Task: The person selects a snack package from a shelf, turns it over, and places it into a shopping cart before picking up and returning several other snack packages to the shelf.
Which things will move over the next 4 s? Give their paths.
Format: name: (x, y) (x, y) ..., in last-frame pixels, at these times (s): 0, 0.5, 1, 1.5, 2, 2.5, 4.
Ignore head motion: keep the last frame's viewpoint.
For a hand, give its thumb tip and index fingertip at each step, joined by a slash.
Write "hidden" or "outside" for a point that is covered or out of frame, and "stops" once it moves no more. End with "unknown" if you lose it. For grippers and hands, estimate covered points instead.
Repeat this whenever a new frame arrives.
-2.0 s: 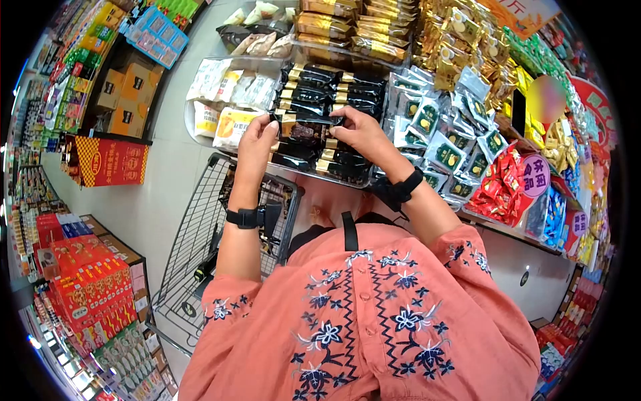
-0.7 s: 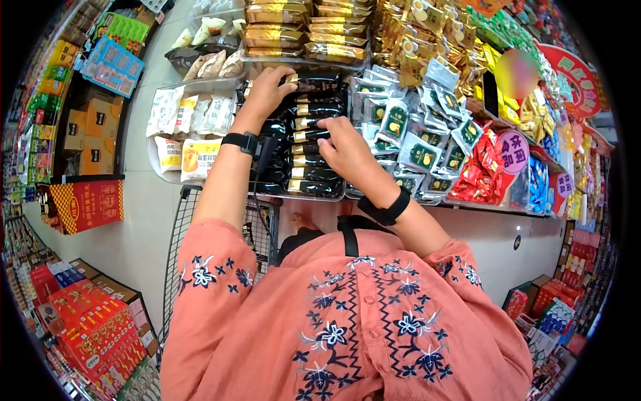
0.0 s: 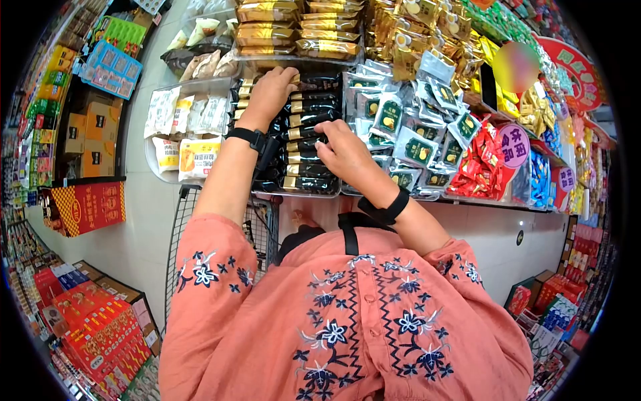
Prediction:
black and gold snack packet: hidden hidden hidden (225, 247) (225, 247) (225, 248) (214, 237)
left hand: (294, 87)/(296, 71) (299, 90)/(299, 73) (250, 93)/(238, 74) (204, 244)/(206, 244) (254, 242)/(245, 243) (254, 238)/(246, 240) (210, 226)/(221, 218)

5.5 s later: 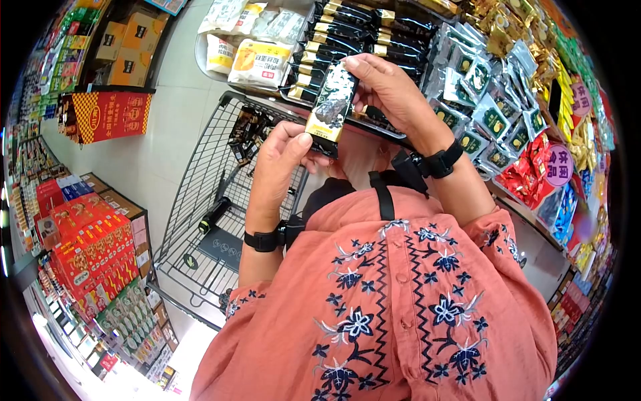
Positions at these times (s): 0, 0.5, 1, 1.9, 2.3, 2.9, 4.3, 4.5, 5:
black and gold snack packet: (333, 104) (331, 110) (332, 114) (341, 117) (349, 118) (380, 68) (411, 31) (411, 31) (402, 33)
left hand: (305, 133)/(310, 133) (305, 139)/(310, 139) (306, 141)/(311, 142) (325, 143)/(334, 138) (335, 141)/(343, 142) (356, 72)/(353, 73) (390, 29)/(394, 5) (389, 31)/(397, 10) (375, 19)/outside
right hand: (350, 60)/(341, 69) (348, 64)/(339, 72) (349, 67)/(338, 74) (349, 71)/(338, 75) (353, 74)/(346, 80) (408, 54)/(403, 56) (417, 54)/(419, 39) (412, 53)/(417, 36) (408, 48)/(408, 32)

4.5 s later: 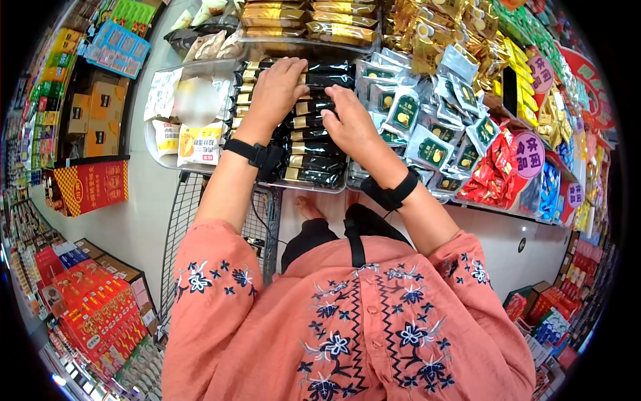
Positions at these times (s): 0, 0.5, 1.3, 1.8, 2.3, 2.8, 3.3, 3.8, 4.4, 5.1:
black and gold snack packet: hidden hidden (265, 205) (256, 201) (202, 216) (202, 223) (218, 225) (252, 220) (279, 203) (285, 167)
left hand: (304, 88)/(306, 62) (277, 89)/(262, 62) (263, 210)/(258, 206) (262, 201)/(258, 200) (218, 220)/(197, 215) (202, 239)/(187, 223) (196, 230)/(198, 217) (221, 207)/(227, 204) (233, 184)/(247, 183) (290, 202)/(271, 188)
right hand: (324, 111)/(328, 88) (314, 111)/(312, 91) (252, 218)/(250, 215) (250, 211)/(249, 206) (198, 206)/(204, 190) (208, 208)/(212, 207) (237, 235)/(241, 226) (255, 225)/(256, 216) (281, 208)/(283, 201) (279, 169)/(273, 164)

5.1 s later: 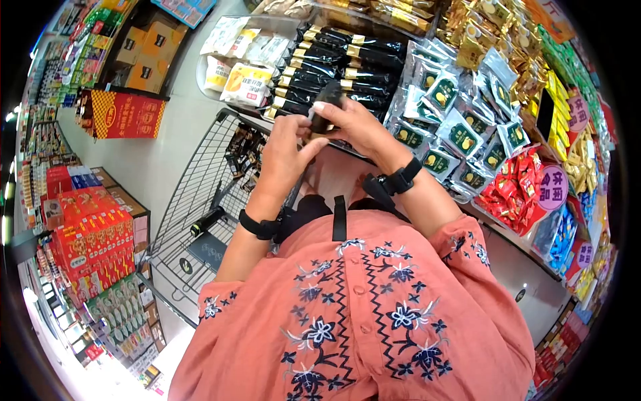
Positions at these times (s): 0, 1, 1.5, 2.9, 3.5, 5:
black and gold snack packet: (325, 107) (341, 89) (356, 77) (377, 61) (380, 62) (371, 64)
left hand: (321, 139)/(307, 121) (321, 114)/(321, 87) (343, 93)/(344, 80) (357, 64)/(368, 51) (363, 68)/(377, 39) (188, 153)/(190, 154)
right hand: (319, 105)/(315, 106) (346, 82)/(340, 84) (355, 86)/(355, 84) (372, 88)/(377, 75) (368, 88)/(375, 75) (257, 149)/(255, 151)

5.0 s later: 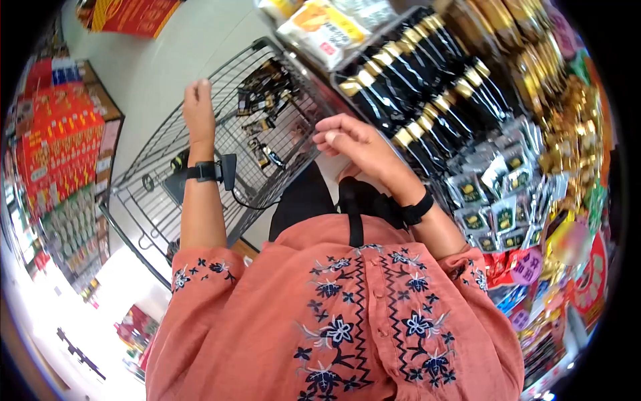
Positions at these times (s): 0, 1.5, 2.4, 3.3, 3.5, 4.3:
black and gold snack packet: (259, 126) (234, 124) (364, 125) (393, 146) (406, 146) (460, 185)
left hand: (206, 83)/(205, 83) (241, 116)/(250, 113) (318, 87)/(331, 81) (321, 99)/(326, 88) (344, 117)/(344, 92) (387, 158)/(417, 153)
right hand: (329, 135)/(318, 131) (280, 114)/(279, 110) (382, 116)/(366, 101) (421, 130)/(415, 125) (427, 140)/(428, 125) (463, 181)/(479, 178)

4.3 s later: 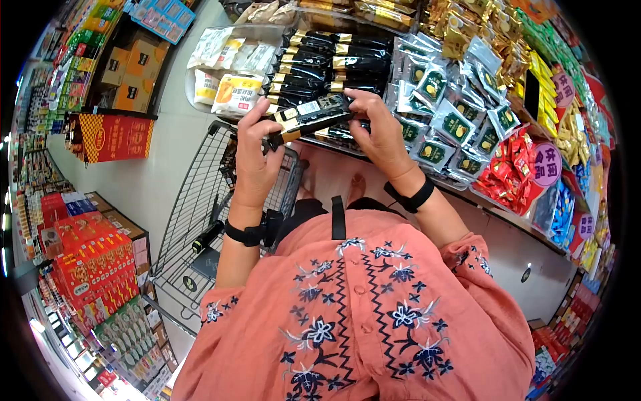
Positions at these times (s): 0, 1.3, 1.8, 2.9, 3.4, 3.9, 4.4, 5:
black and gold snack packet: (309, 117) (353, 78) (356, 74) stops
black and gold snack packet: (255, 215) (255, 215) (255, 215) (255, 215) (255, 215) (244, 203) (233, 189) (223, 168)
left hand: (280, 144)/(277, 124) (331, 83)/(326, 66) (335, 79)/(330, 63) (188, 149)/(191, 148) (241, 208)/(235, 207) (247, 197)/(245, 191) (234, 187)/(235, 185) (212, 179)/(224, 169)
right hand: (355, 120)/(354, 105) (374, 92)/(382, 69) (376, 92)/(384, 69) (286, 139)/(282, 135) (254, 188)/(255, 184) (266, 185)/(267, 183) (240, 175)/(248, 161) (234, 127)/(235, 122)

